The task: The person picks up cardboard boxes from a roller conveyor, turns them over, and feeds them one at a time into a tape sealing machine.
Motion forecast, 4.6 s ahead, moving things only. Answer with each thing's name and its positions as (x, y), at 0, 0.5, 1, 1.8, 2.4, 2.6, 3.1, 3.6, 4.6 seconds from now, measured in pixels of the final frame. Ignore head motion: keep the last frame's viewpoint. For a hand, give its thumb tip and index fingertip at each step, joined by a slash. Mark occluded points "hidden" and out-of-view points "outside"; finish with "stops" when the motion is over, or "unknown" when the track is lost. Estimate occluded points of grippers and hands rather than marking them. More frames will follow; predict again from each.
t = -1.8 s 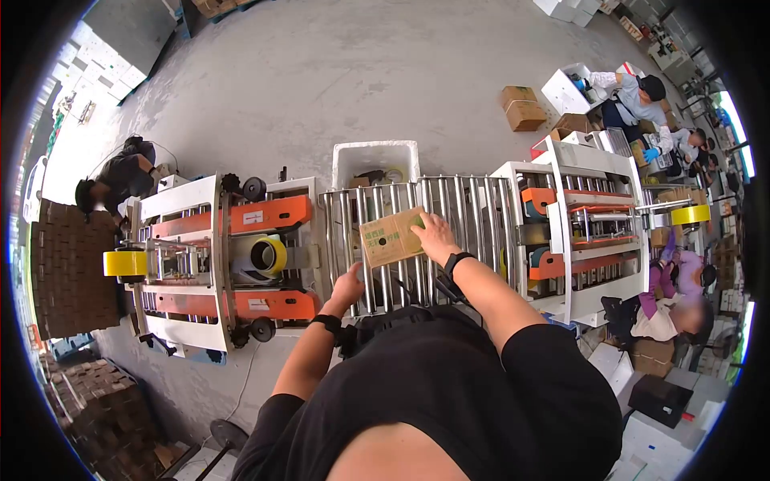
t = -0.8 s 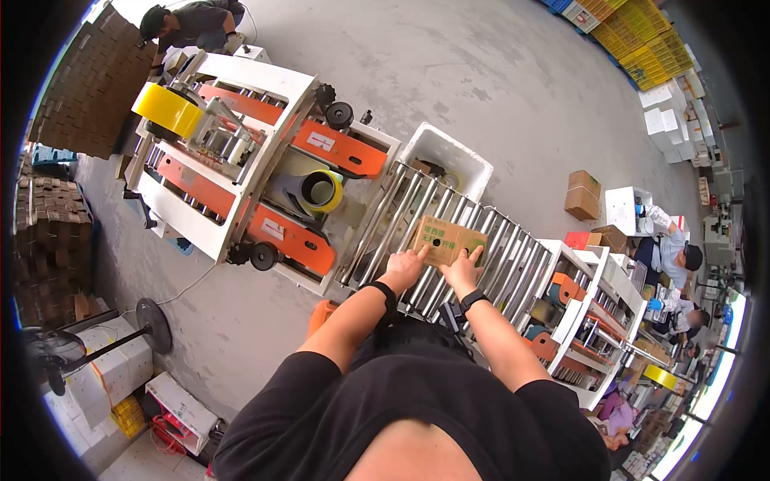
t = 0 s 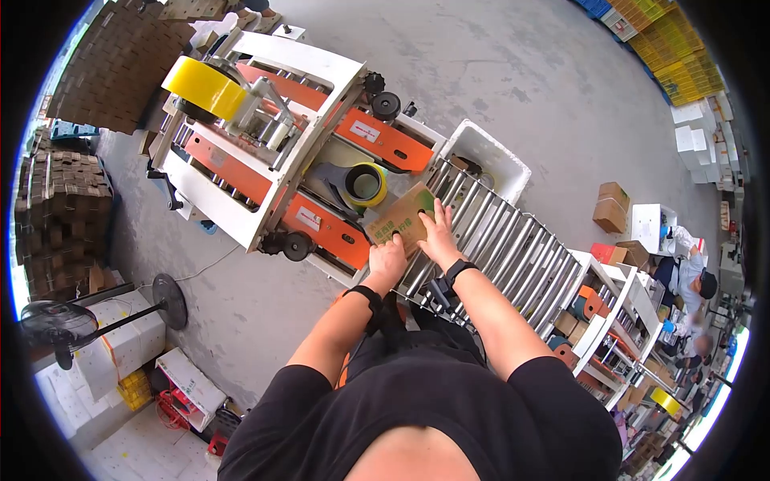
brown cardboard box with green print: (569, 327) (569, 327) (557, 322) (468, 306) (453, 300) (454, 292) (496, 260) (500, 257) (414, 218)
left hand: (400, 257)/(394, 241) (389, 281)/(389, 275) (381, 280)/(380, 276) (382, 284)/(381, 280) (416, 304)/(423, 258) (420, 295)/(424, 260) (452, 253)/(460, 237) (452, 257)/(468, 241) (411, 264)/(400, 246)
right hand: (423, 244)/(421, 214) (446, 240)/(449, 221) (531, 323)/(554, 292) (442, 306)/(431, 265) (461, 318)/(473, 269) (460, 317)/(480, 270) (498, 280)/(507, 265) (469, 285)/(486, 264) (424, 237)/(420, 212)

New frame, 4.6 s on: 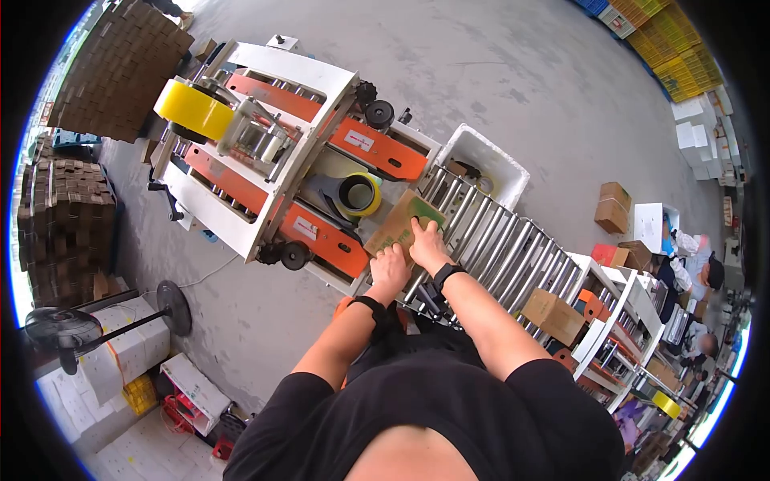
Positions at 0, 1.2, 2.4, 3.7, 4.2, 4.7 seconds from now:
brown cardboard box with green print: (553, 316) (560, 320) (461, 264) hidden hidden hidden
brown cardboard box with green print: hidden hidden hidden (556, 319) (551, 318) (461, 304)
left hand: (407, 272)/(395, 254) (383, 290)/(381, 288) (426, 275)/(439, 259) (398, 290)/(397, 282) (387, 295)/(386, 288) (386, 293)/(383, 287)
right hand: (419, 245)/(415, 220) (543, 333)/(567, 300) (467, 285)/(468, 271) (499, 265)/(518, 245) (533, 325)/(551, 291) (446, 311)/(435, 275)

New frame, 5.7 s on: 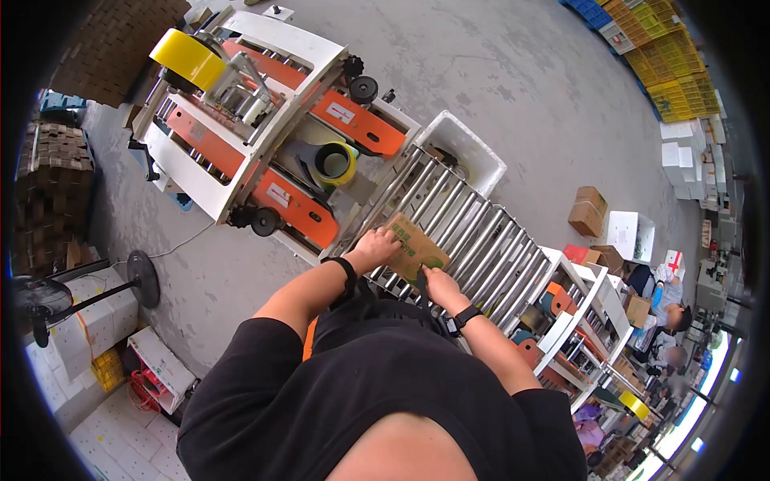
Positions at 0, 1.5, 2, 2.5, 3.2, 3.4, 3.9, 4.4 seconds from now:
left hand: (387, 255)/(394, 246) (348, 261)/(343, 253) (356, 251)/(352, 245) (366, 248)/(364, 245) (368, 251)/(365, 247) (367, 251)/(364, 246) (367, 252)/(363, 246) (355, 250)/(356, 244)
right hand: (427, 284)/(423, 267) (458, 312)/(460, 310) (456, 307)/(458, 297) (475, 323)/(475, 320) (482, 311)/(479, 314) (483, 312)/(482, 316) (483, 315)/(498, 308) (485, 315)/(501, 308)

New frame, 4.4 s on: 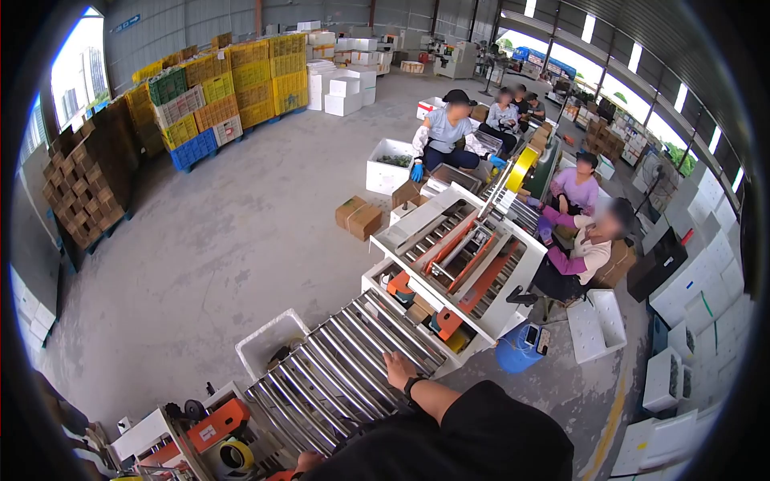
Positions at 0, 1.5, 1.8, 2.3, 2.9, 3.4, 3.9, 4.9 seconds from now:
brown cardboard box with green print: hidden (391, 330) (390, 331) (389, 331) (389, 331) (389, 331) (389, 331) (357, 359)
left hand: (326, 459)/(323, 457) (335, 441)/(335, 444) (343, 427)/(342, 430) (352, 417)/(350, 420) (342, 443)/(340, 441) (332, 439)/(329, 439) (331, 417)/(320, 406) (360, 381)/(343, 349)
right hand: (391, 371)/(387, 355) (388, 330)/(375, 319) (387, 330)/(375, 320) (388, 336)/(373, 319) (528, 147)/(546, 132) (550, 128)/(573, 119) (469, 348)/(463, 331) (405, 375)/(397, 365)

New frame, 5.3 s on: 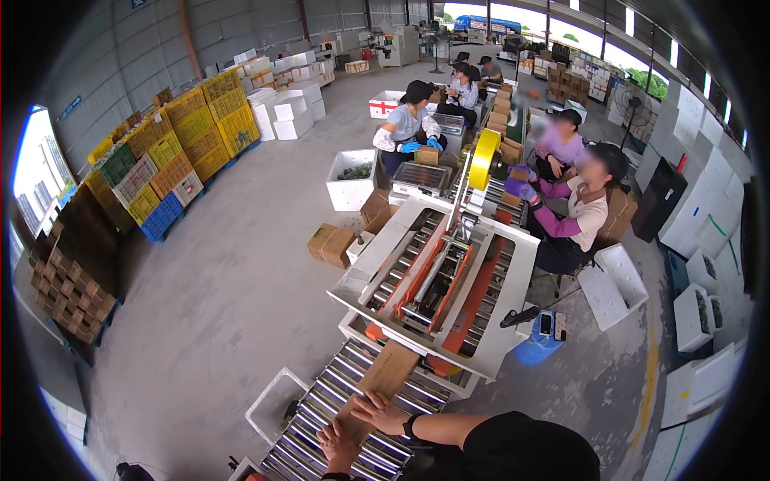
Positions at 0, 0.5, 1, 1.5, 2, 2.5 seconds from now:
brown cardboard box with green print: (354, 422) (341, 468) (341, 470) (340, 470) (333, 468) outside
left hand: (360, 445)/(331, 421) outside/(324, 479) outside/(338, 471) outside/(342, 477) outside outside
right hand: (374, 421)/(353, 411) (352, 463)/(336, 457) (349, 463)/(329, 456) (353, 467)/(334, 460) (329, 469)/(319, 461) outside

